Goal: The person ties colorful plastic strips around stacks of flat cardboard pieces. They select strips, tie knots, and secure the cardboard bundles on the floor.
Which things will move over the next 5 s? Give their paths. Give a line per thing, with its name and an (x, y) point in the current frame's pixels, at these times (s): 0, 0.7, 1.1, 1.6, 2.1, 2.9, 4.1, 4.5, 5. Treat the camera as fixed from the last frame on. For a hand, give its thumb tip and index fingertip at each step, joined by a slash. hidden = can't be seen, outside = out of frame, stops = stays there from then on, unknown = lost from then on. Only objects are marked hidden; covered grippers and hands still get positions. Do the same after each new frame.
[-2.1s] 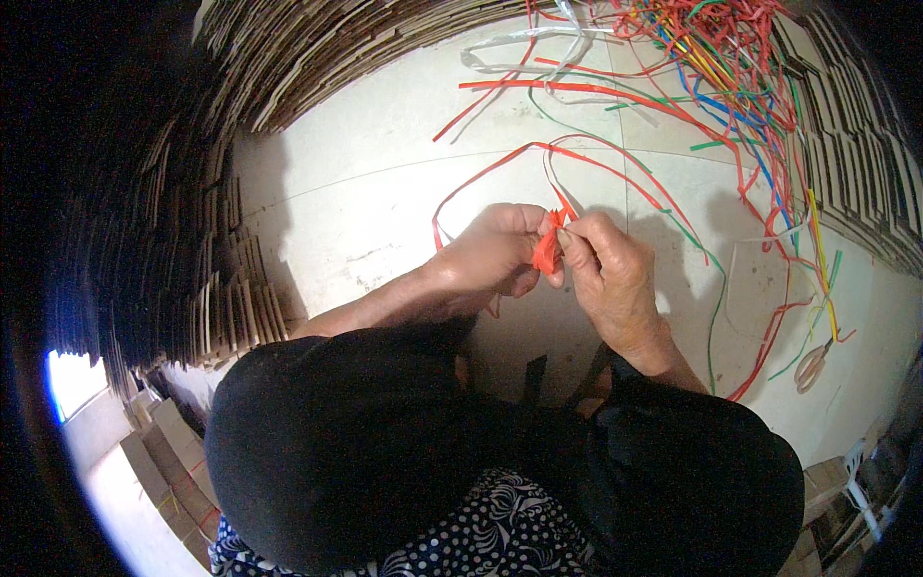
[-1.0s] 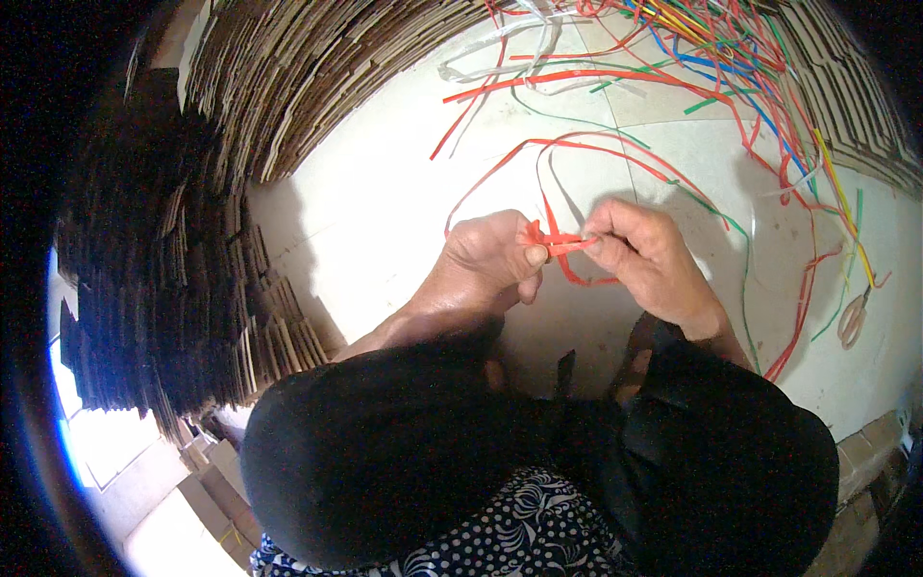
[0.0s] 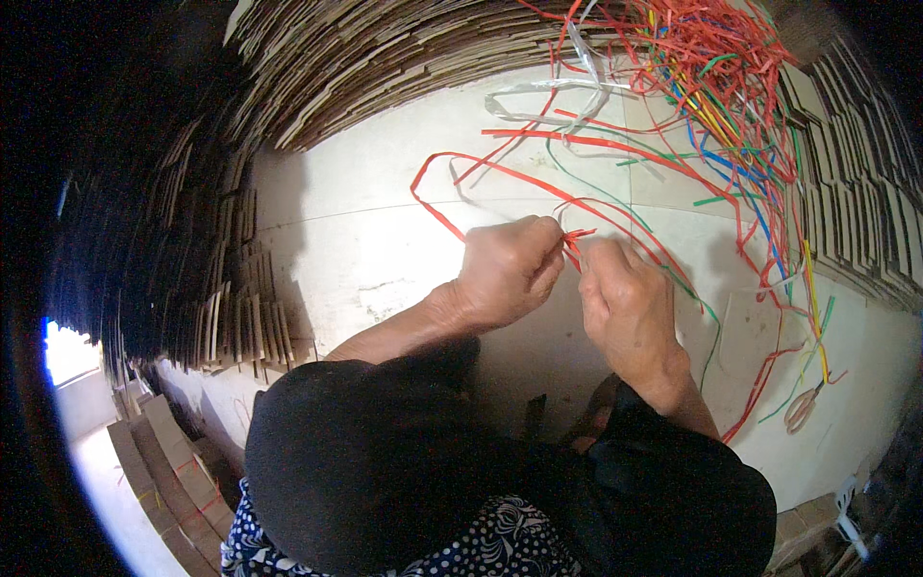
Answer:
red plastic strip: (469, 159) (426, 349) (519, 227) (529, 228) (528, 228) hidden (658, 376) (657, 370) (652, 352)
red and green plastic strip: (649, 252) (567, 198) (639, 260) (646, 262) (656, 264) hidden (619, 254) (605, 246) (663, 283)
left hand: (556, 252)/(547, 251) (572, 287)/(572, 293) (558, 301)/(556, 308) (530, 320)/(556, 317) (545, 336)/(557, 331) (474, 330)/(472, 335) (434, 119)/(431, 122) (443, 106)/(440, 111) (424, 100)/(422, 105)
right hand: (596, 264)/(593, 255) (584, 291)/(577, 283) (579, 307)/(577, 297) (575, 307)/(581, 301) (570, 311)/(583, 310) (586, 367)/(583, 344) (730, 502)/(726, 505) (712, 506)/(715, 500) (700, 479)/(703, 475)

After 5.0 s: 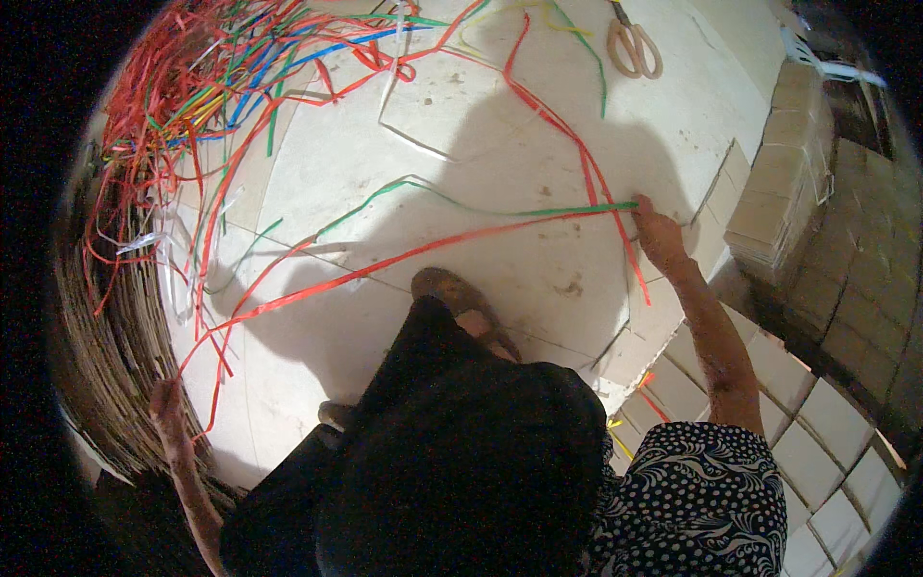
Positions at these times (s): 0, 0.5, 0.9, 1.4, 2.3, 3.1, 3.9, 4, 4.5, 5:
red plastic strip: (397, 260) (317, 330) (387, 395) (352, 339) (136, 455) (298, 378) (244, 395) (236, 391) (255, 385) (221, 526)
red and green plastic strip: (320, 235) (420, 281) (512, 314) (514, 250) (163, 398) (164, 372) (190, 359) (191, 356) (241, 345) (234, 549)
scissors: (630, 42) (630, 42) (630, 42) (630, 42) (637, 43) (366, 247) (506, 182) (594, 180) (689, 218) hidden
left hand: (173, 387)/(176, 388) (138, 431)/(138, 416) (153, 543)/(139, 535) (124, 509)/(113, 495) unknown
right hand: (640, 214)/(640, 206) (737, 164)/(734, 170) (750, 194)/(754, 191) (705, 156)/(705, 156) (622, 65)/(627, 46) (396, 282)/(371, 271) (522, 184)/(487, 217) (577, 185)/(555, 192) (673, 225)/(676, 211) (195, 538)/(127, 446)

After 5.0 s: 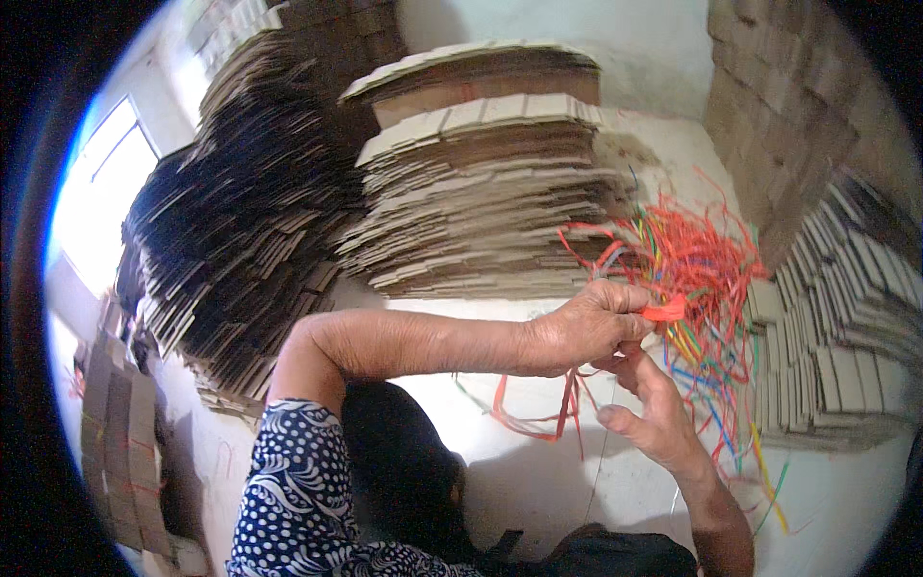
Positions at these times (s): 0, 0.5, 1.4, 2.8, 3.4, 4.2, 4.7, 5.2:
red plastic strip: (555, 418) (398, 272) (340, 425) (377, 547) (364, 556) (350, 570) (309, 455) (309, 455)
red and green plastic strip: (498, 404) (435, 329) (368, 421) (440, 531) (424, 552) (334, 447) stops
large stack of flat cardboard: (483, 231) (483, 231) (483, 231) (483, 231) (483, 231) (483, 231) (483, 231) (456, 250)
left hand: (653, 329)/(656, 339) (299, 214)/(308, 212) outside outside outside outside outside (275, 449)/(266, 435)
right hand: (599, 415)/(611, 342) (365, 305)/(362, 315) (369, 293)/(367, 300) (330, 437)/(333, 437) (315, 438)/(316, 437) (315, 463)/(298, 471) (404, 343)/(393, 353) (502, 231)/(483, 215)

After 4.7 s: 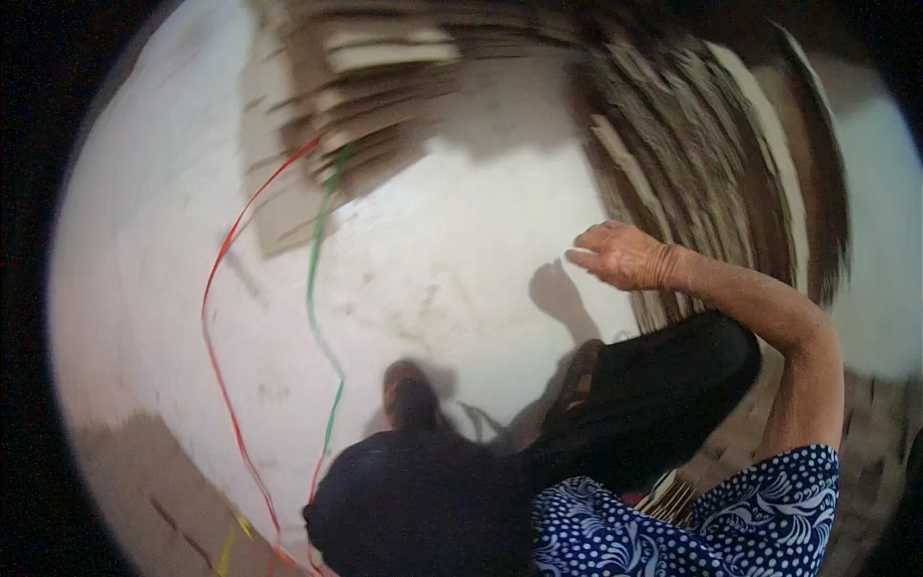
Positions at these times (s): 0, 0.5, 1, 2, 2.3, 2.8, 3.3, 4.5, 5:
large stack of flat cardboard: (663, 188) (708, 248) (666, 244) (666, 213) (649, 230) (645, 261) (644, 249) (621, 272) (652, 274)
left hand: (306, 515)/(300, 514) (251, 193)/(257, 147) (598, 249)/(604, 268) (614, 259)/(621, 262) (587, 275)/(599, 275) (609, 333)/(604, 316) (603, 279)/(610, 278) (584, 312)/(592, 303) (526, 240)/(520, 242)
right hand: (596, 264)/(573, 252) (721, 304)/(735, 281) (729, 247)/(726, 242) (714, 252)/(708, 247) (690, 262)/(683, 256) (684, 262)/(667, 265) (685, 261)/(670, 254) (669, 253)/(664, 253) (683, 296)/(679, 282)

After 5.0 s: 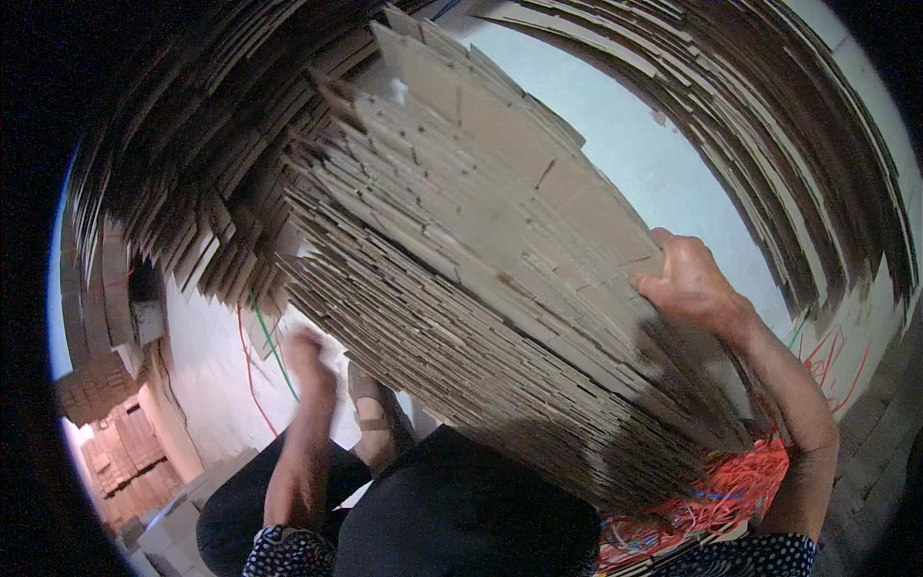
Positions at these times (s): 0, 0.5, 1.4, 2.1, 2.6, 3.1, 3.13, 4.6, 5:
large stack of flat cardboard: (505, 288) (504, 328) (502, 296) (602, 228) (630, 192) (611, 174) stops
thin bundle of flat cardboard: hidden hidden hidden hidden hidden hidden hidden (473, 249) (458, 283)
left hand: (326, 327)/(336, 324) (528, 239)/(517, 219) (396, 290)/(374, 258) (571, 286)/(575, 285) (589, 249)/(590, 247) (371, 197)/(373, 170) (378, 188)/(379, 161) (368, 144)/(390, 137) (356, 158)/(358, 172)
right hand: (645, 279)/(653, 248) (658, 273)/(663, 248) (643, 306)/(649, 277) (741, 231)/(758, 199) (652, 333)/(675, 283) (641, 391)/(648, 372) (642, 395)/(649, 378) (598, 385)/(606, 355) (609, 356)/(623, 325)

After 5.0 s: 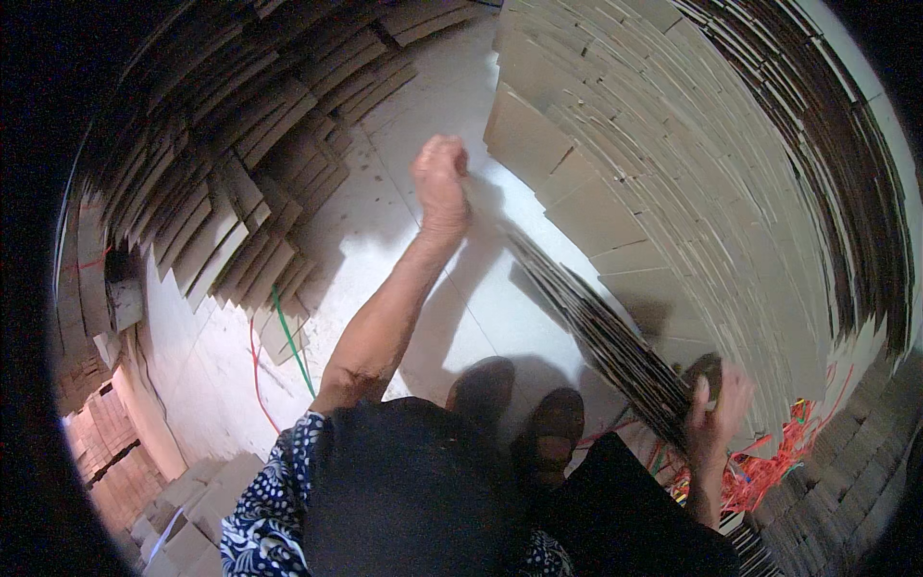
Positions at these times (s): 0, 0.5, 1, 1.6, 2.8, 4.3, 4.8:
large stack of flat cardboard: (671, 195) (671, 195) (671, 195) (671, 195) (671, 195) (671, 195) (689, 181)
thin bundle of flat cardboard: (591, 317) (580, 283) (602, 318) (612, 306) (611, 326) (576, 352) (585, 345)
left hand: (456, 142)/(457, 161) (454, 104)/(467, 119) (496, 143)/(497, 158) (522, 121)/(535, 122) (518, 151)/(526, 132) (449, 168)/(445, 185) (454, 162)/(453, 179)
right hand: (699, 385)/(717, 362) (681, 386)/(692, 362) (695, 406)/(703, 384) (701, 378)/(723, 350) (716, 352)/(732, 334) (724, 331)/(746, 303) (708, 331)/(717, 307)

